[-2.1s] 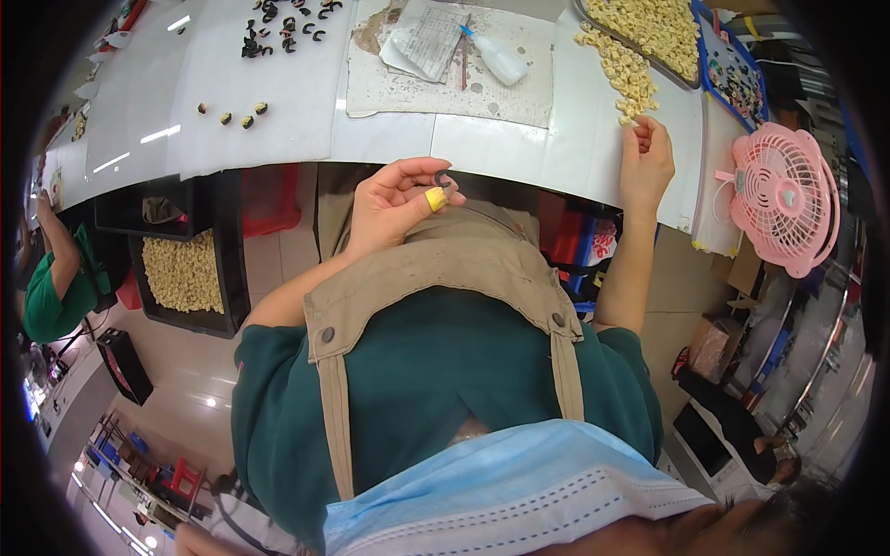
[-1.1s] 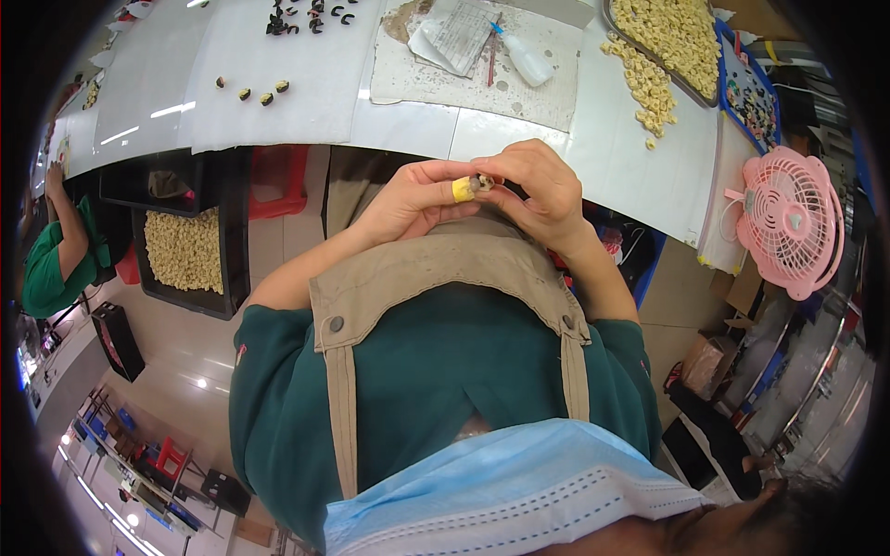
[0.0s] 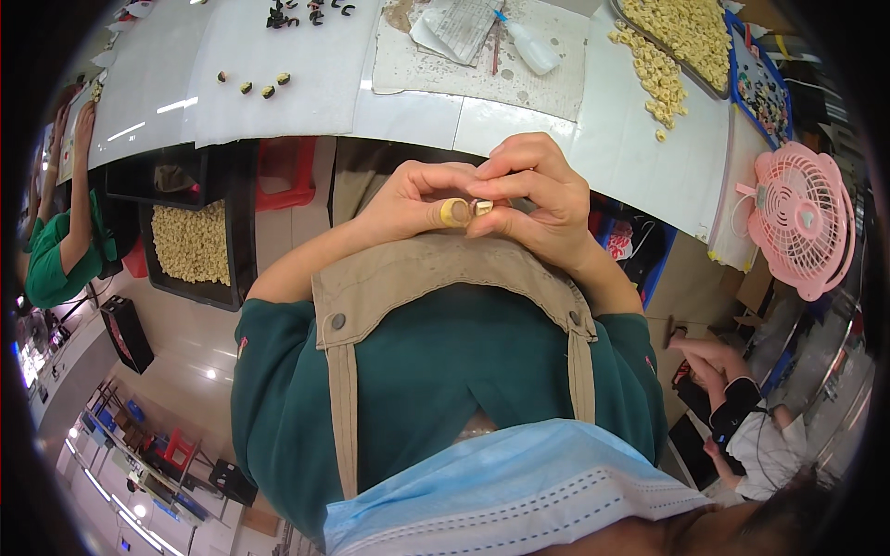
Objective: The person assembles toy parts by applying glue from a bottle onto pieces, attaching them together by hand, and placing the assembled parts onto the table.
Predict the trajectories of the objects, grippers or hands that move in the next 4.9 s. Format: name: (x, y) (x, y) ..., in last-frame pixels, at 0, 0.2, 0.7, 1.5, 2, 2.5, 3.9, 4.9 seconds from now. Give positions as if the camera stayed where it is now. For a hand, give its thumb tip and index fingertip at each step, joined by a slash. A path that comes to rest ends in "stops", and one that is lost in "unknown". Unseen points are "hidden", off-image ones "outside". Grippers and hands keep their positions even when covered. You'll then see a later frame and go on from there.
white glue bottle with blue nozzle: (533, 47) (533, 47) (533, 47) (533, 47) (533, 47) (535, 47) (528, 210) (531, 218)
black curved toy piece: (474, 208) (474, 205) (482, 188) hidden hidden (291, 74) stops
cream toy piece: (484, 207) (481, 205) (482, 195) hidden hidden (288, 72) stops
black curved toy piece: hidden hidden hidden hidden hidden (441, 135) (458, 176) (457, 176)
left hand: (475, 211)/(489, 200) (467, 208)/(486, 197) (467, 182)/(493, 188) (299, 84)/(299, 64) (348, 11)/outside (430, 143)/(439, 120) (452, 191)/(457, 164) (448, 192)/(455, 162)
right hand: (472, 227)/(478, 187) (470, 226)/(479, 187) (493, 200)/(509, 167) (485, 184)/(507, 133) (511, 168)/(524, 138) (534, 55)/(552, 43) (501, 205)/(522, 199) (503, 210)/(529, 210)

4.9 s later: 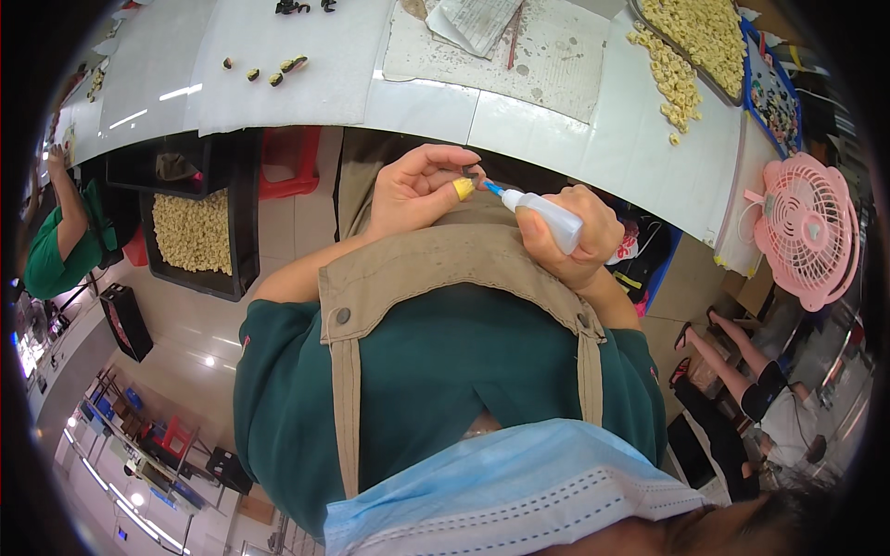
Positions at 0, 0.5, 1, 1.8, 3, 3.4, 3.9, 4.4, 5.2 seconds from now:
white glue bottle with blue nozzle: (548, 218) (589, 126) (539, 49) stops
black curved toy piece: (471, 171) (468, 168) (456, 157) (482, 164) (495, 206) (490, 197) (488, 178) (485, 178) hidden
cream toy piece: hidden hidden hidden (507, 177) (500, 210) (494, 199) (487, 185) (484, 185) hidden
left hand: (462, 187)/(470, 157) (458, 182)/(466, 152) (455, 169)/(460, 142) (474, 175)/(486, 152) (487, 208)/(499, 186) (483, 200)/(497, 184) (471, 173)/(501, 178) (466, 173)/(499, 178) (342, 73)/(338, 56)
right hand: (519, 209)/(545, 210) (582, 114)/(599, 111) (617, 82)/(622, 77) (509, 182)/(500, 147) (500, 211)/(499, 185) (490, 206)/(501, 185) (498, 195)/(514, 165) (496, 191)/(515, 159) (492, 174)/(516, 127)

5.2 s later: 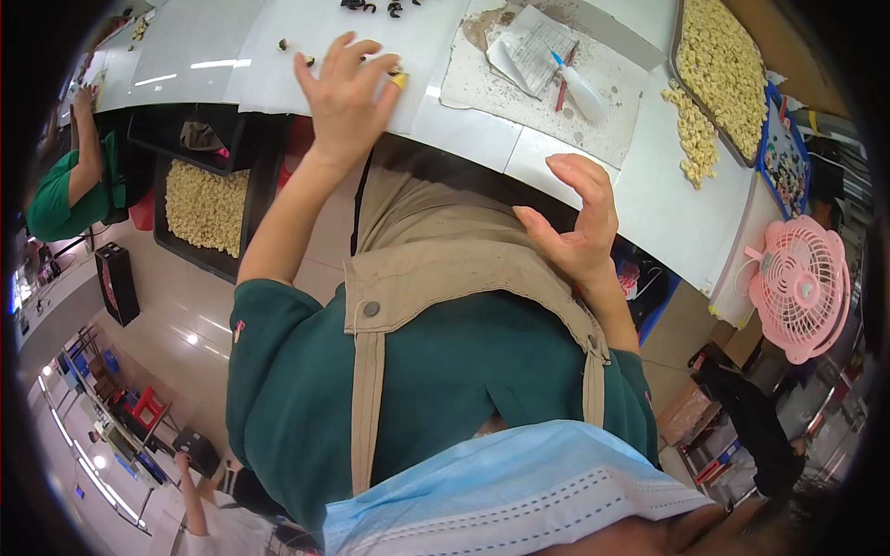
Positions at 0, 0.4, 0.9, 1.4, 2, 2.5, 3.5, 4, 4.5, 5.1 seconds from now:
white glue bottle with blue nozzle: (584, 95) (584, 95) (584, 95) (587, 94) (547, 170) (596, 235) (577, 253) (581, 257) (575, 258) (626, 180)
black curved toy piece: hidden hidden hidden (486, 144) (497, 177) (506, 203) (510, 202) (509, 203) (508, 204) (503, 198)
left hand: (396, 80)/(396, 64) (371, 10)/(366, 1) (392, 18)/(392, 8) (485, 155)/(492, 128) (508, 190)/(515, 164) (498, 206)/(507, 187) (499, 214)/(509, 193) (499, 215)/(509, 194) (497, 215)/(508, 192) (493, 210)/(504, 187)
right hand: (525, 204)/(557, 167) (546, 196)/(566, 171) (555, 192)/(563, 179) (585, 102)/(604, 90) (534, 185)/(547, 158) (576, 229)/(602, 218) (548, 238)/(578, 237) (552, 242)/(580, 241) (546, 246)/(573, 243) (621, 174)/(630, 167)

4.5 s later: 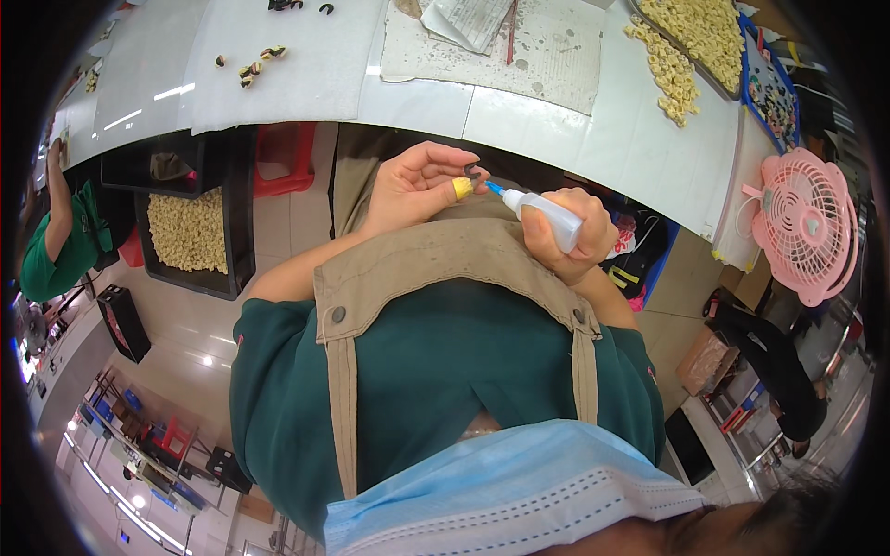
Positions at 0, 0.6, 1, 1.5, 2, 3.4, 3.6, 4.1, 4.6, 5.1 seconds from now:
white glue bottle with blue nozzle: (549, 218) (595, 123) (529, 44) stops
black curved toy piece: (473, 171) (466, 166) (457, 159) (469, 160) (476, 161) (477, 203) (473, 169) (471, 167) (404, 122) (341, 87)
cream toy piece: hidden hidden hidden (666, 105) (538, 163) (483, 205) (472, 176) (470, 173) (403, 124) (340, 86)
left hand: (462, 185)/(470, 159) (457, 180)/(465, 155) (450, 176)/(455, 146) (462, 176)/(467, 148) (467, 171)/(476, 151) (478, 210)/(488, 191) (455, 162)/(488, 165) (450, 157)/(486, 163) (351, 83)/(342, 68) (330, 11)/outside
right hand: (519, 209)/(548, 202) (589, 119)/(600, 110) (579, 56)/(587, 55) (669, 115)/(677, 103) (540, 172)/(544, 140) (478, 207)/(483, 186) (479, 186)/(491, 155) (483, 179)/(495, 154) (489, 170)/(523, 121) (512, 146)/(518, 127)

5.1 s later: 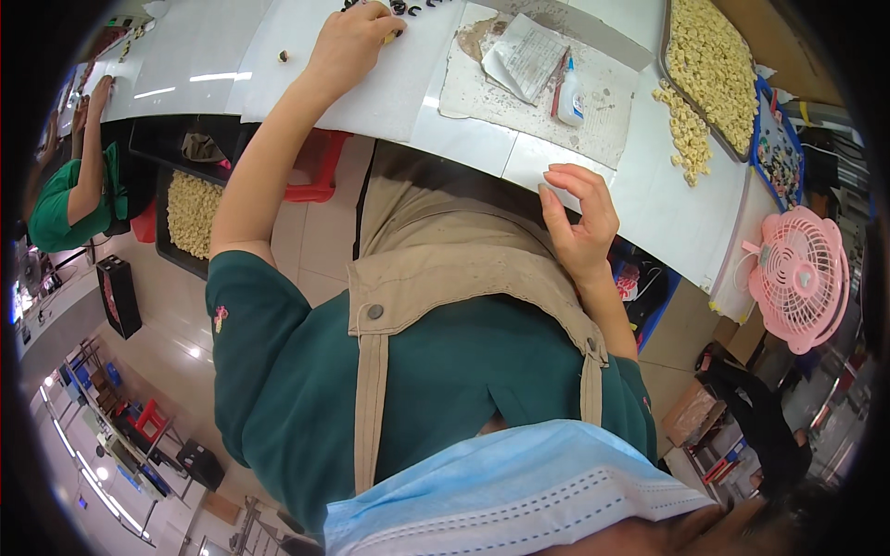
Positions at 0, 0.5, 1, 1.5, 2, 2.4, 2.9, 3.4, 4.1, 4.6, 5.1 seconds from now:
white glue bottle with blue nozzle: (570, 99) (583, 106) (602, 101) (603, 123) (595, 152) (590, 204) (587, 248) (575, 249) (571, 245) (581, 252) (578, 251)
black curved toy piece: (406, 111) (360, 76) stops
cream toy piece: (405, 109) (359, 72) stops
black curved toy piece: hidden hidden (494, 174) (477, 124) (496, 179) (506, 200) stops
left hand: (399, 35)/(397, 22) (449, 105)/(460, 84) (485, 173)/(499, 159) (463, 119)/(473, 102) (490, 184)/(500, 164) (499, 207)/(507, 185) (496, 216)/(509, 192) stops
right hand: (547, 191)/(556, 174) (576, 114)/(599, 101) (592, 108)/(605, 107) (597, 132)/(605, 129) (608, 158)/(603, 149) (609, 193)/(589, 193) (570, 239)/(590, 230) (552, 240)/(575, 234) (551, 237)/(572, 232) (560, 242)/(581, 237) (557, 242)/(575, 239)

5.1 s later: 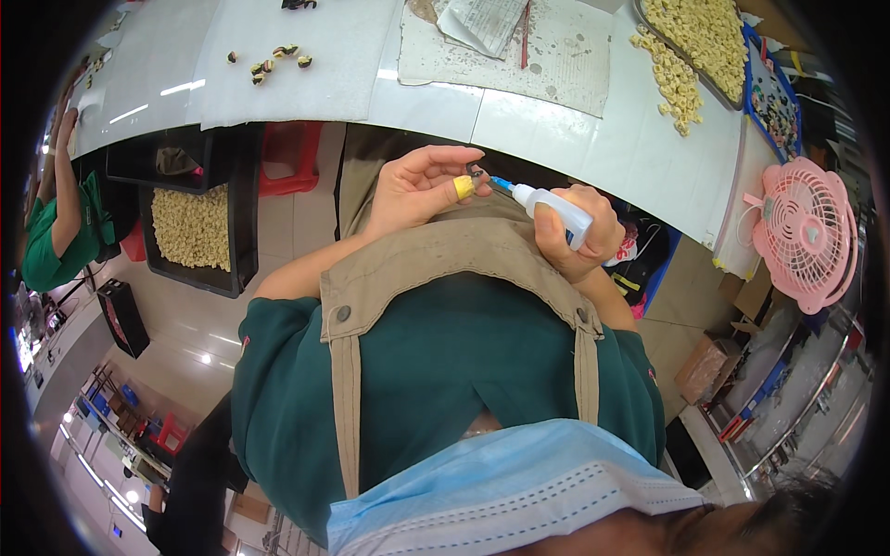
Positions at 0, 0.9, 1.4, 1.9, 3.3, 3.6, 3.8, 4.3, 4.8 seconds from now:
white glue bottle with blue nozzle: (558, 214) (549, 57) stops
cream toy piece: hidden hidden (663, 108) (516, 166) (483, 185) (476, 171) (478, 168) (472, 164) hidden
left hand: (466, 184)/(475, 153) (456, 182)/(466, 155) (468, 182)/(480, 156) (470, 167)/(487, 145) (471, 174)/(494, 171) (456, 162)/(491, 162) (458, 160)/(497, 161) (451, 154)/(487, 159) (311, 60)/(312, 42)
right hand: (535, 206)/(555, 200) (610, 69)/(619, 61) (657, 110)/(661, 104) (520, 172)/(520, 133) (488, 196)/(494, 162) (491, 181)/(497, 145) (491, 178)/(498, 144) (487, 174)/(490, 147) (529, 135)/(540, 113)

